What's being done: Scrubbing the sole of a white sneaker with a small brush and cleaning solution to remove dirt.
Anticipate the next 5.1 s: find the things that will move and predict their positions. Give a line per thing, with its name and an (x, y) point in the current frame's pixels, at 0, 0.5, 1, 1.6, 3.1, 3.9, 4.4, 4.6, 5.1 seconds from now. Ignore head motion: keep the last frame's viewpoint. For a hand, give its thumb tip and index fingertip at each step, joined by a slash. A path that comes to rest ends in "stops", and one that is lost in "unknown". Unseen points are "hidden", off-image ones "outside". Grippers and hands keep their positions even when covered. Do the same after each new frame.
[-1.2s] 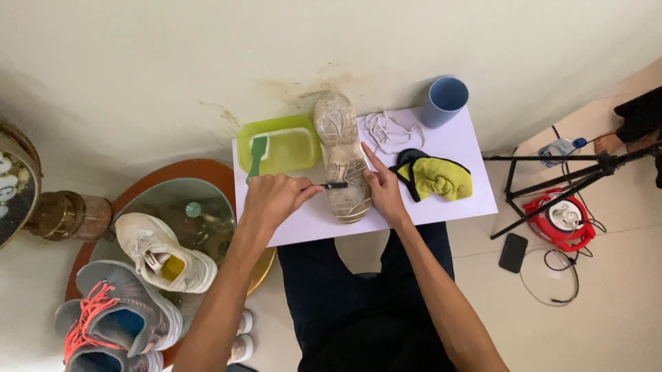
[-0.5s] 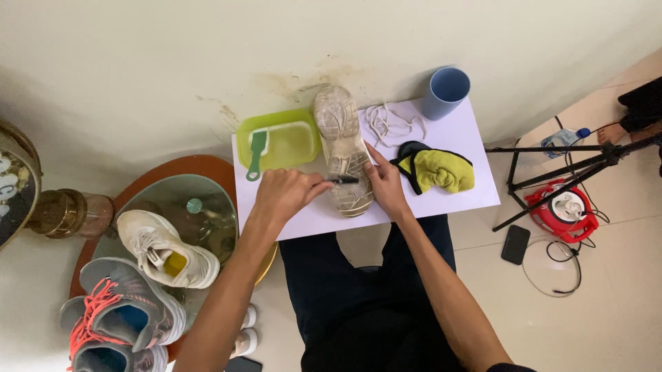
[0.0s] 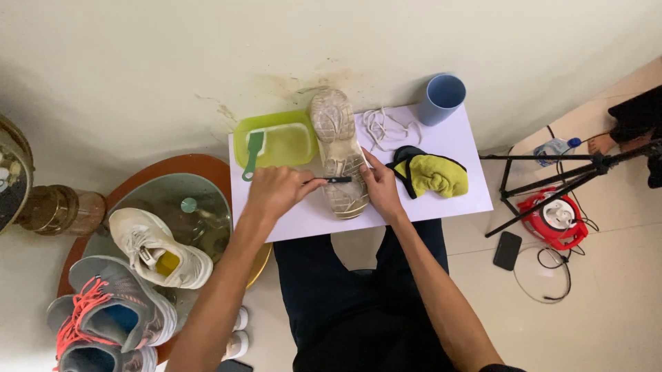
small black brush: (336, 180) (342, 195) (347, 187) (349, 191) (352, 162) (350, 164) (355, 169) (357, 171) (360, 165)
left hand: (321, 183)/(307, 188) (329, 197)/(319, 197) (333, 191)/(322, 193) (337, 194)/(321, 198) (345, 176)/(334, 190) (339, 174)/(325, 191) (348, 180)/(332, 197) (348, 182)/(333, 199) (350, 175)/(335, 194)
right hand: (361, 164)/(358, 144) (361, 165)/(358, 144) (361, 164)/(358, 145) (360, 166)/(356, 144) (354, 180)/(356, 151) (354, 179)/(358, 145) (352, 176)/(354, 149) (355, 175)/(357, 148) (356, 178)/(355, 163)

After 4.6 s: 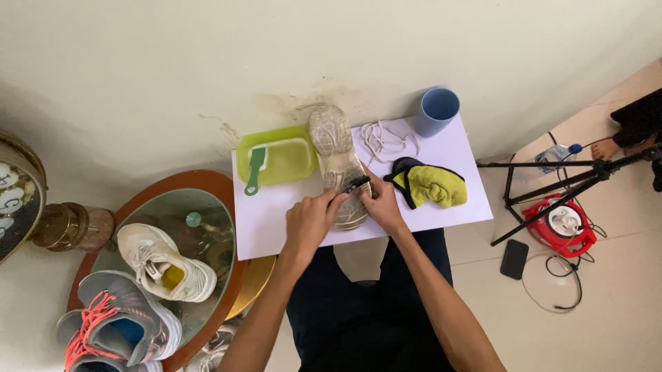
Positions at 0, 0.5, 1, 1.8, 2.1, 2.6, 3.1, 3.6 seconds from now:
small black brush: (355, 184) (358, 179) (351, 184) (340, 196) (348, 172) (362, 182) stops
left hand: (346, 195)/(332, 212) (348, 188)/(335, 207) (341, 195)/(332, 219) (329, 216)/(329, 230) (342, 193)/(340, 206) (355, 199)/(349, 215) (349, 195)/(341, 214) (349, 192)/(343, 207)
right hand: (354, 188)/(356, 162) (356, 191)/(355, 177) (353, 188)/(355, 158) (355, 189)/(357, 162) (356, 188)/(358, 160) (359, 193)/(352, 181) (355, 188)/(347, 176) (358, 190)/(354, 185)

